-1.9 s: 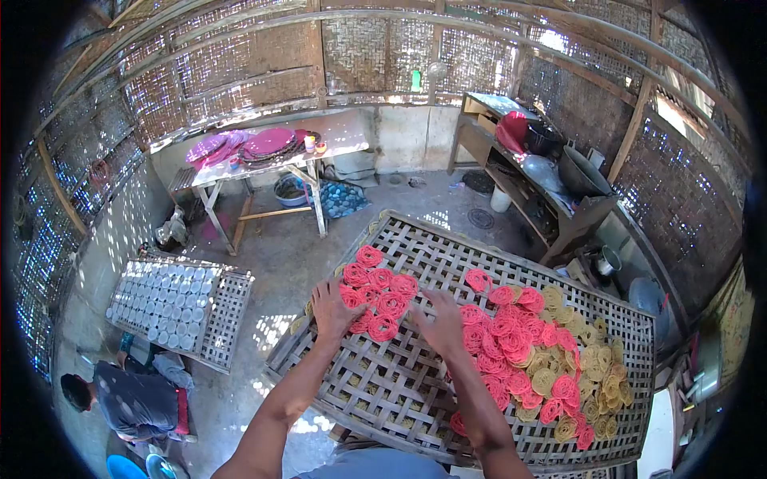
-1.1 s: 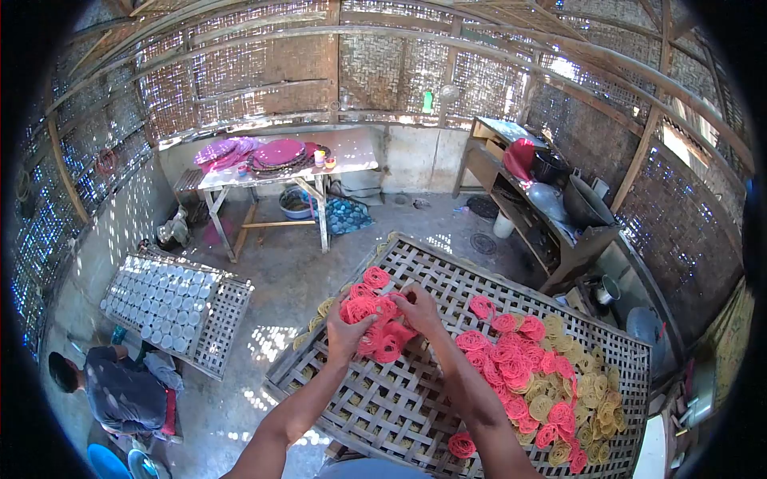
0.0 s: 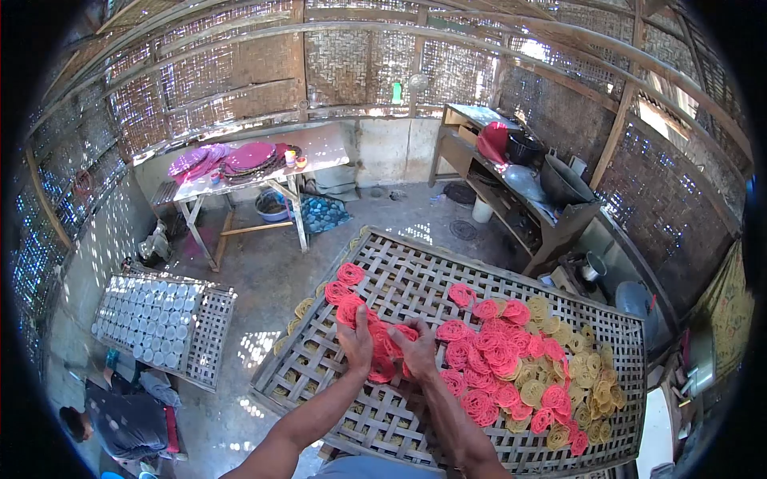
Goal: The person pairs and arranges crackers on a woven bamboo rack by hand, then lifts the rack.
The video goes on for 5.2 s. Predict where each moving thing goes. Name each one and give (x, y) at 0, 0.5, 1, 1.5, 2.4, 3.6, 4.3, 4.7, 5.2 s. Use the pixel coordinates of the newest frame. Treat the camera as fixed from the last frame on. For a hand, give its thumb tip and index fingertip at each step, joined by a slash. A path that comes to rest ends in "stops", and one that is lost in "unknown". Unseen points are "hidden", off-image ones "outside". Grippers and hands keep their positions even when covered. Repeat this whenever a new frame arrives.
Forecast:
bunch of pink spiral crackers: (383, 341) (400, 338) (404, 335) (426, 349) (449, 360) (447, 358) hidden hidden hidden
pile of pink and yellow spiral crackers: (525, 369) (525, 369) (525, 369) (525, 369) (525, 369) (525, 369) (528, 367) (530, 369) (554, 370)
left hand: (360, 306)/(361, 308) (391, 319)/(395, 306) (380, 318)/(383, 293) (352, 313)/(344, 292) (345, 295)/(340, 276) (368, 291)/(367, 273) (446, 388)/(449, 340) (485, 397)/(492, 339) (484, 357)/(488, 340)
right hand: (390, 331)/(399, 327) (402, 326)/(408, 312) (414, 326)/(420, 320) (434, 321)/(443, 309) (432, 357)/(447, 352) (429, 346)/(439, 328) (454, 380)/(467, 358) (514, 383)/(549, 366) (513, 361)/(523, 345)

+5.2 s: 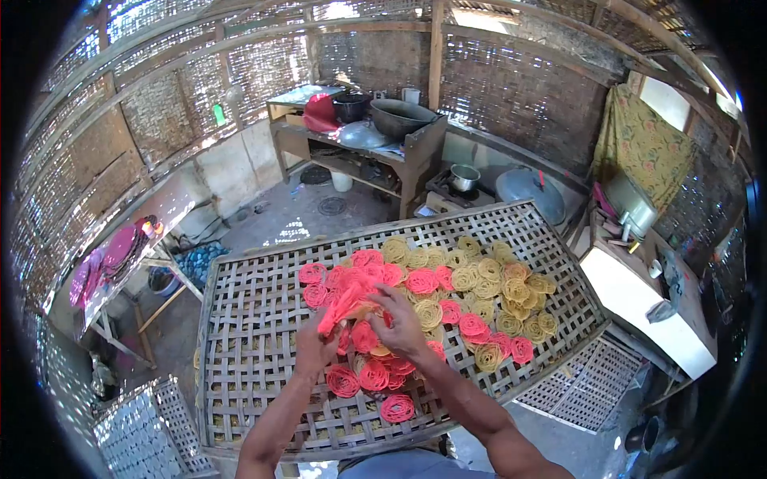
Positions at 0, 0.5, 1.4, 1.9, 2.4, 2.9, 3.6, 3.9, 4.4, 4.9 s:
pile of pink and yellow spiral crackers: (401, 311) (428, 313) (439, 304) (454, 298) (442, 304) (444, 303) (434, 311) (433, 313) (439, 307) (443, 310)
left hand: (341, 326)/(337, 309) (381, 341)/(388, 316) (384, 308)/(382, 304) (412, 320)/(394, 301) (435, 349)/(403, 300) (420, 327)/(408, 304) (447, 342)/(411, 297) (428, 325)/(398, 294) (409, 323)/(395, 296) (432, 331)/(415, 304)
right hand: (368, 317)/(372, 297) (427, 332)/(430, 312) (409, 333)/(408, 314) (438, 306)/(444, 284) (485, 290)/(506, 267) (464, 283)/(471, 257) (437, 331)/(450, 304) (430, 311)/(434, 296) (457, 374)/(454, 331) (455, 341)/(451, 318)

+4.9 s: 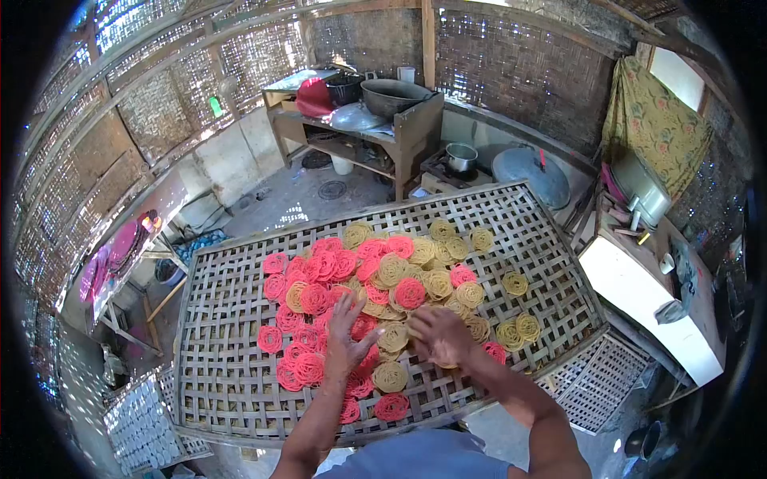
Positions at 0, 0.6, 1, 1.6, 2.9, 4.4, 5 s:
pile of pink and yellow spiral crackers: (381, 311) (367, 311) (366, 311) (370, 305) (355, 309) (370, 312) (364, 315)
left hand: (380, 331)/(363, 301) (352, 384)/(314, 324) (343, 377)/(332, 351) (330, 359)/(289, 322) (309, 325)/(288, 315) (389, 365)/(357, 323) (340, 343)/(283, 308)
right hand: (411, 343)/(409, 317) (376, 423)/(353, 379) (363, 354)/(348, 328) (397, 320)/(418, 267) (327, 259)/(343, 228) (377, 295)/(386, 259) (393, 296)/(395, 239)

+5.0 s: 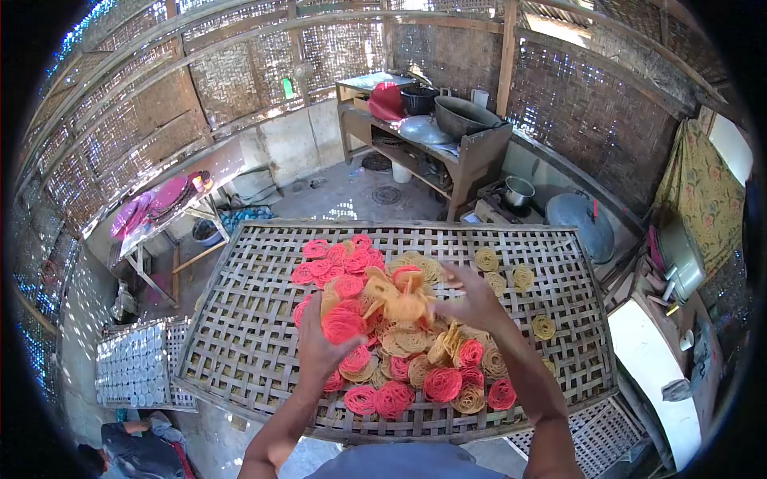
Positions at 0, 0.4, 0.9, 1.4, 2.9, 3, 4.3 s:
pile of pink and yellow spiral crackers: (398, 323) (397, 325) (406, 327) (408, 321) (407, 315) (408, 314) (416, 317)
left hand: (367, 343)/(322, 297) (401, 392)/(380, 338) (412, 335)/(394, 296) (409, 403)/(412, 352) (400, 309)/(397, 300) (401, 312)/(398, 305) (385, 316)/(367, 299)
right hand: (430, 312)/(445, 258) (408, 367)/(428, 303) (425, 311)/(435, 281) (422, 409)/(438, 360) (506, 320)/(530, 299) (497, 331)/(527, 306) (461, 329)/(489, 302)

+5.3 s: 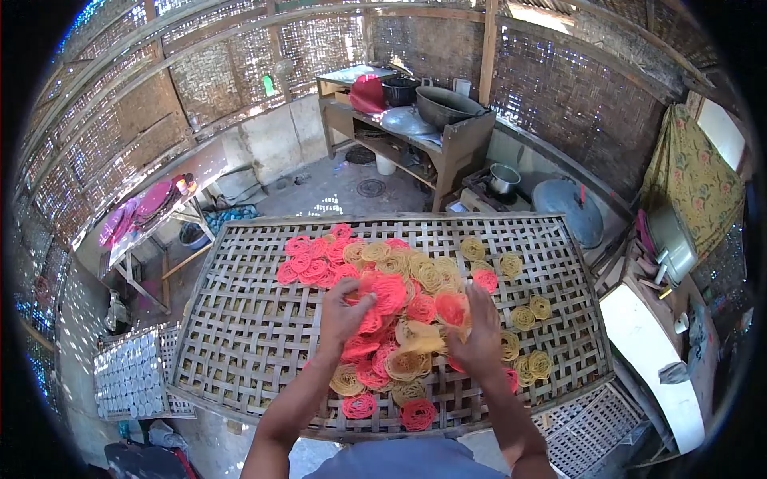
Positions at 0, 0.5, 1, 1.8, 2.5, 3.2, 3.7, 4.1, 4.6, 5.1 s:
pile of pink and yellow spiral crackers: (401, 316) (392, 313) (386, 310) (393, 303) (397, 309) (399, 312) (397, 312) (395, 312) (396, 309) (383, 303)
left hand: (372, 297)/(365, 289) (344, 321)/(305, 293) (377, 404)/(347, 349) (378, 316)/(355, 276) (380, 340)/(349, 287) (368, 309)/(362, 303) (358, 309)/(347, 306) (342, 288)/(336, 293) (359, 297)/(329, 276) (341, 282)/(321, 263)
right hand: (443, 332)/(467, 290) (410, 365)/(409, 338) (390, 254)/(412, 235) (391, 279)/(403, 247) (425, 330)/(431, 279) (438, 301)/(440, 282) (393, 339)/(397, 304) (428, 299)/(434, 286) (412, 302)/(436, 266) (404, 276)/(413, 249)

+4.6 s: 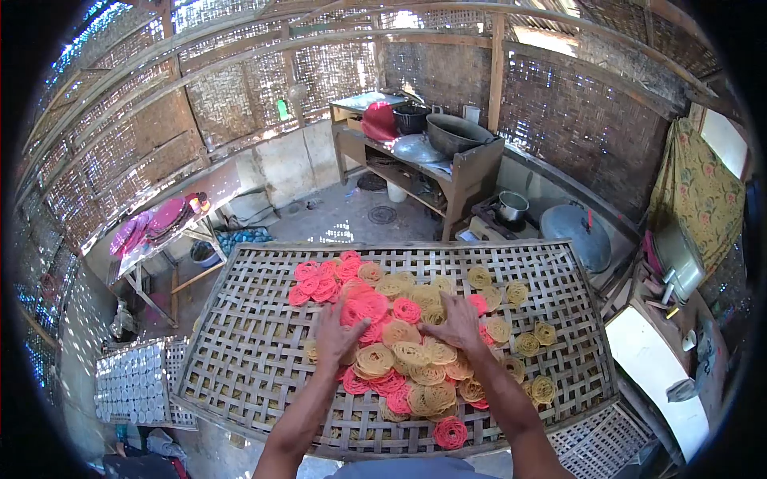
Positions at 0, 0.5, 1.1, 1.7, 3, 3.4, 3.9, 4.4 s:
pile of pink and yellow spiral crackers: (403, 335) (390, 329) (381, 338) (383, 343) (422, 352) (421, 346) (432, 347) (418, 340)
stack of yellow spiral crackers: hidden hidden hidden hidden hidden (430, 360) (512, 296) (475, 302)
left hand: (367, 323)/(338, 301) (350, 308)/(331, 289) (324, 274)/(304, 257) (343, 293)/(330, 263) (406, 383)/(405, 320) (417, 363)/(421, 337) (437, 289)/(437, 281) (468, 317)/(458, 291)
right hand: (419, 329)/(443, 294) (410, 304)/(420, 279) (353, 274)/(367, 252) (351, 290)/(356, 278) (468, 360)/(488, 310) (431, 386)/(441, 347) (524, 306)/(528, 295) (494, 303)/(491, 294)

